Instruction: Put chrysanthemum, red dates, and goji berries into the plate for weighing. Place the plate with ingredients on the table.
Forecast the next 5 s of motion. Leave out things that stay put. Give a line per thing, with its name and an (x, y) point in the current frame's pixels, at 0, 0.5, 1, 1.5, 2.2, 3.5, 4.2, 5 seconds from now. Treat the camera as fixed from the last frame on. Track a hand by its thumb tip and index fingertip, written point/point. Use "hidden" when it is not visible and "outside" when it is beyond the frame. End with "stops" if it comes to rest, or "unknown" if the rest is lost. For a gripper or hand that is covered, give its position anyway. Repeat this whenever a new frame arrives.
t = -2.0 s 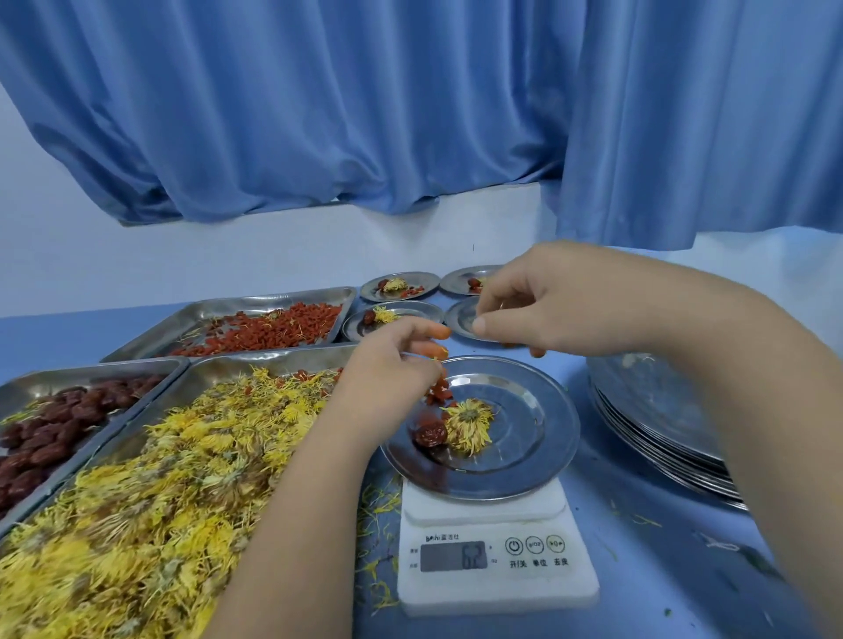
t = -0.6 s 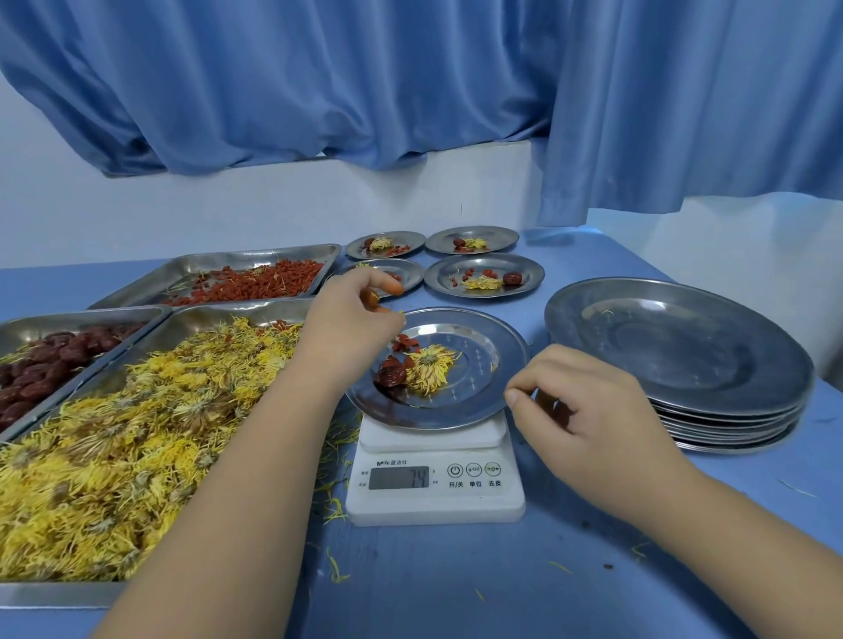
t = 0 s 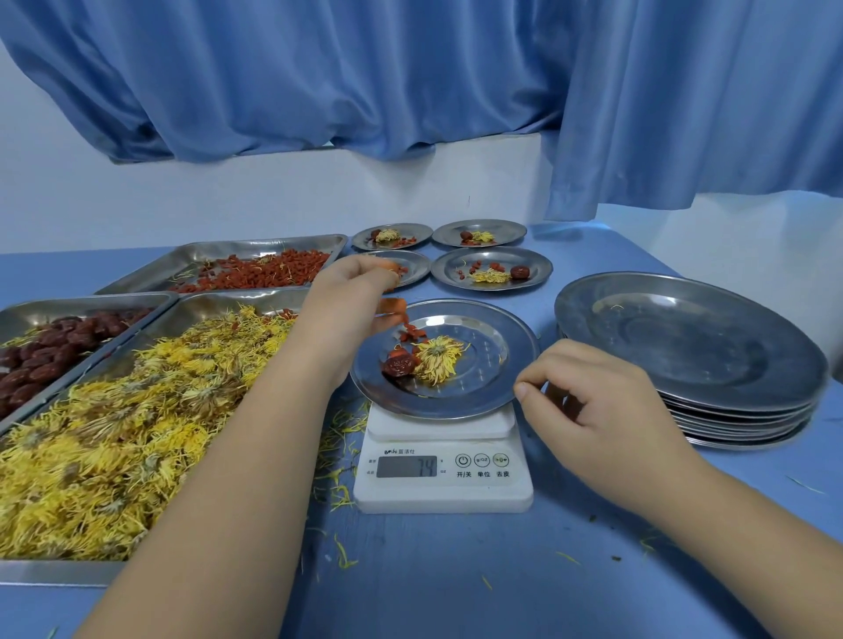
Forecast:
steel plate with tea ingredients: (445, 358) (445, 358) (445, 358) (444, 359) (492, 273) (615, 250) (572, 226) (560, 225)
left hand: (392, 277)/(399, 268) (405, 301)/(408, 271) (389, 276)/(396, 266) (371, 263)/(382, 276) (341, 174)/(387, 191) (441, 109)/(504, 96) (413, 124)/(464, 112) (405, 130)/(454, 110)
right hand: (521, 390)/(523, 405) (519, 391)/(523, 408) (523, 385)/(524, 404) (513, 374)/(533, 382) (574, 292)/(580, 281) (659, 257)/(652, 249) (579, 227)/(585, 223) (563, 211)/(574, 215)

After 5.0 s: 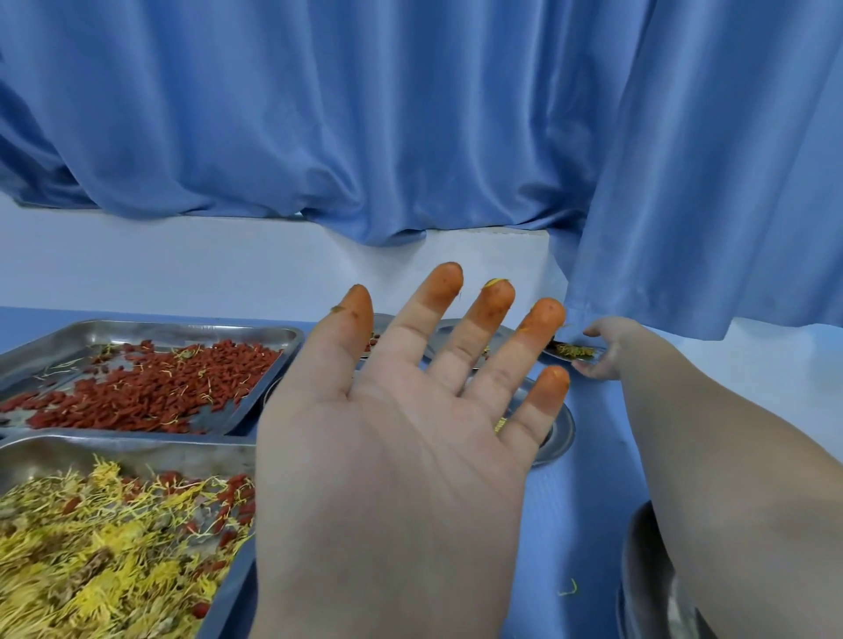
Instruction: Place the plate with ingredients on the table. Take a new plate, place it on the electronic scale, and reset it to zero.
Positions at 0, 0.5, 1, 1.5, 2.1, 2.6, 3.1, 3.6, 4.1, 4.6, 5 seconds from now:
wide steel plate: (665, 593) (665, 593) (665, 593) (665, 593) outside outside outside outside stops
left hand: (371, 287)/(484, 266) (395, 242)/(523, 218) unknown
right hand: (582, 336)/(593, 339) (593, 324)/(590, 326) (836, 335)/(737, 345) outside outside outside outside outside unknown

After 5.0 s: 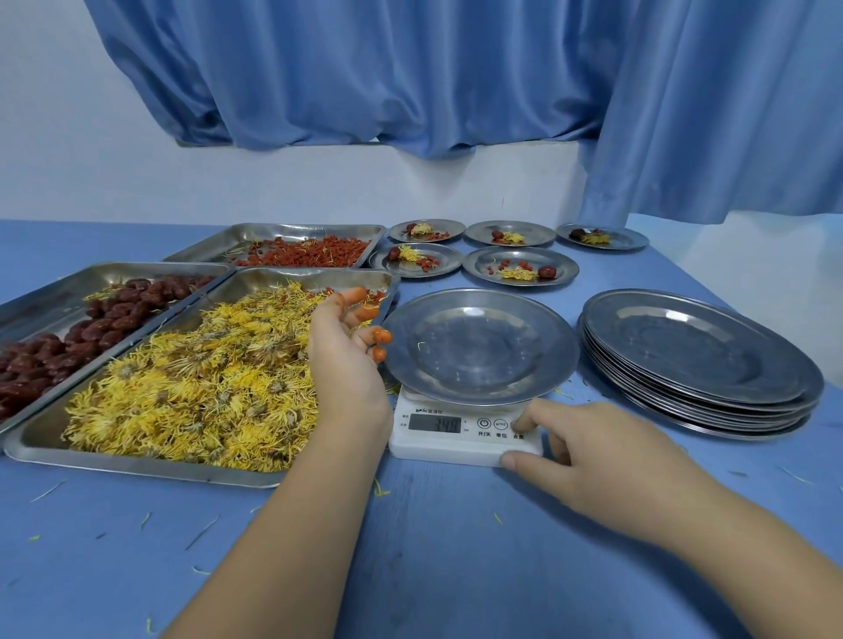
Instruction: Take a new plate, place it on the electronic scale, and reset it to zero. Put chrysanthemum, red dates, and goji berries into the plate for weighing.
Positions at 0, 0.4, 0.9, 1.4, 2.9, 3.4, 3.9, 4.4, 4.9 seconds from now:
dried yellow chrysanthemum flower: hidden hidden hidden (286, 343) (454, 352) stops
dried red date: hidden hidden hidden hidden hidden hidden hidden (132, 292) (397, 292)
left hand: (343, 299)/(367, 289) (357, 297)/(382, 288) (359, 261)/(372, 260) (281, 352)/(297, 334) (395, 287)/(401, 301) (155, 256)/(160, 277) (97, 332)/(136, 326) (155, 291)/(161, 281) (414, 296)/(420, 296)
right hand: (500, 453)/(523, 437) (503, 426)/(529, 436) (469, 372)/(504, 414) (466, 378)/(513, 418) (480, 372)/(500, 408) (330, 382)/(331, 374) (330, 395)/(329, 391) (364, 361)/(352, 372) (542, 290)/(522, 294)

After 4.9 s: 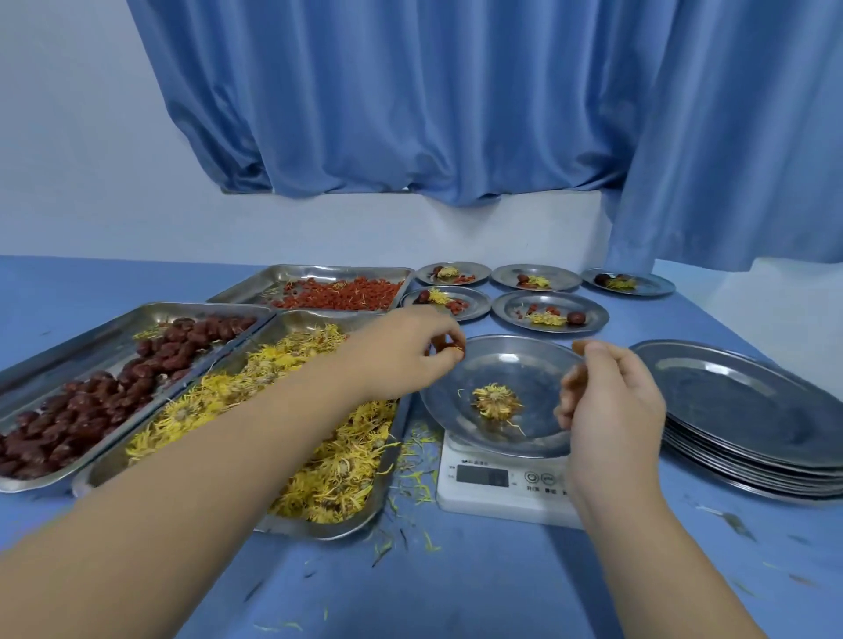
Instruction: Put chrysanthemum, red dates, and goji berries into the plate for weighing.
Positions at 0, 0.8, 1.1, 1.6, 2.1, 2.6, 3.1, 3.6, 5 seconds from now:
dried red date: (441, 343) (478, 376) stops
pinch of goji berries: hidden hidden hidden hidden hidden hidden (364, 286) (418, 284) (544, 386)
left hand: (460, 348)/(463, 346) (419, 338)/(418, 345) (369, 322)/(369, 327) (333, 283)/(332, 291) (351, 305)/(359, 306) (347, 302)/(360, 309) (363, 298)/(367, 291) (424, 292)/(431, 281) (535, 341)/(556, 342)
right hand: (590, 348)/(572, 352) (545, 348)/(530, 361) (525, 331)/(509, 346) (475, 277)/(470, 284) (487, 284)/(477, 283) (497, 277)/(486, 285) (497, 271)/(491, 286) (511, 249)/(505, 261) (617, 333)/(629, 354)

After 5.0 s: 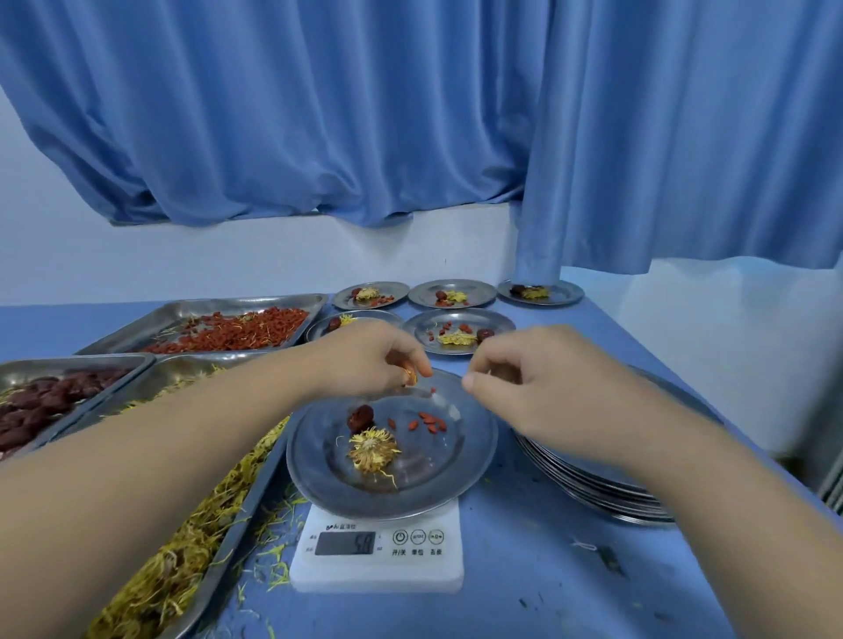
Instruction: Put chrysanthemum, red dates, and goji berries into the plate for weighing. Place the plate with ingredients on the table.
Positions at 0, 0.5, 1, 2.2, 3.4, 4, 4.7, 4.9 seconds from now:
wide steel plate: (393, 440) (393, 440) (393, 440) (393, 440) (401, 433) (425, 362) (607, 320) (604, 333)
dried yellow chrysanthemum flower: (373, 451) (373, 451) (373, 451) (373, 451) (373, 451) (406, 375) (586, 329) (583, 341)
dried red date: (360, 419) (360, 419) (360, 419) (360, 419) (360, 419) (387, 351) (574, 315) (571, 330)
pinch of goji berries: (428, 422) (428, 422) (428, 422) (428, 422) (428, 422) (455, 357) (627, 321) (622, 338)
left hand: (412, 376)/(433, 376) (414, 370)/(410, 362) (411, 328)/(427, 377) (418, 353)/(430, 356) (255, 378)/(270, 367) (225, 380)/(272, 352) (304, 369)/(388, 361) (300, 373)/(392, 358)
right hand: (461, 374)/(477, 395) (477, 455)/(488, 478) (466, 461)/(480, 485) (465, 465)/(465, 487) (468, 465)/(473, 457) (506, 380)/(520, 375) (667, 342)/(663, 331) (662, 350)/(661, 341)

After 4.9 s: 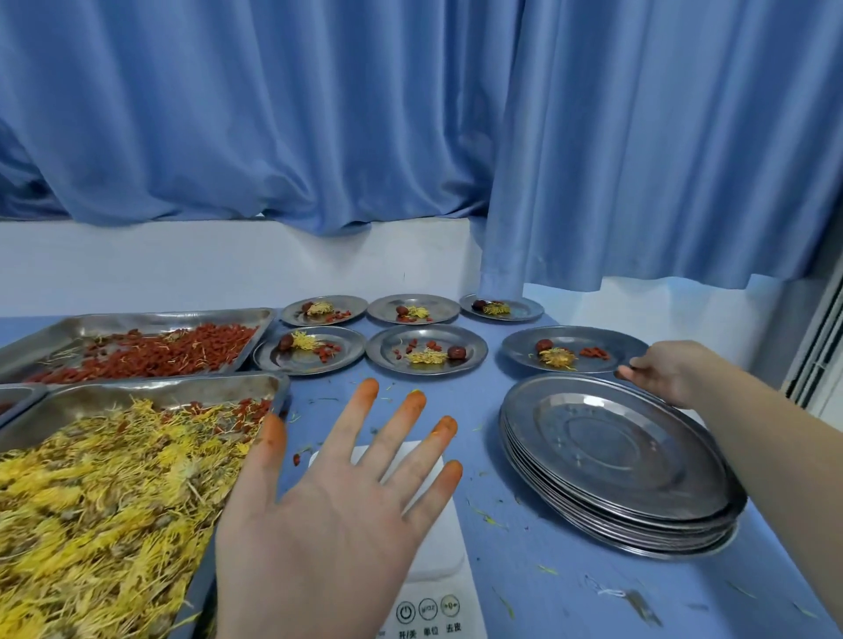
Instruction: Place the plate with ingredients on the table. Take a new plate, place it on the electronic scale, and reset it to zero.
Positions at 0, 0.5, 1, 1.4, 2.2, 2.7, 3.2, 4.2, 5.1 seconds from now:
wide steel plate: (576, 349) (549, 345) (538, 344) (547, 346) stops
small steel plate with ringed center: (615, 444) (615, 444) (615, 444) (615, 444) (619, 440) (597, 423) (406, 512) (386, 490) (386, 490)
dried yellow chrysanthemum flower: (557, 357) (535, 352) stops
dried red date: (544, 347) (527, 341) stops
pinch of goji berries: (594, 353) (571, 350) stops
left hand: (284, 412)/(395, 386) (261, 410)/(372, 371) (241, 405)/(349, 367) (251, 402)/(356, 364) (199, 408)/(309, 369) (187, 414)/(283, 372) (126, 423)/(219, 374) (155, 419)/(237, 383) (188, 419)/(257, 395)
right hand: (637, 366)/(633, 357) (581, 357)/(585, 349) (566, 330)/(569, 325) (554, 335)/(554, 334) (586, 499)/(601, 508) (593, 446)/(594, 459) (466, 549)/(463, 570) (449, 607)/(460, 599) outside

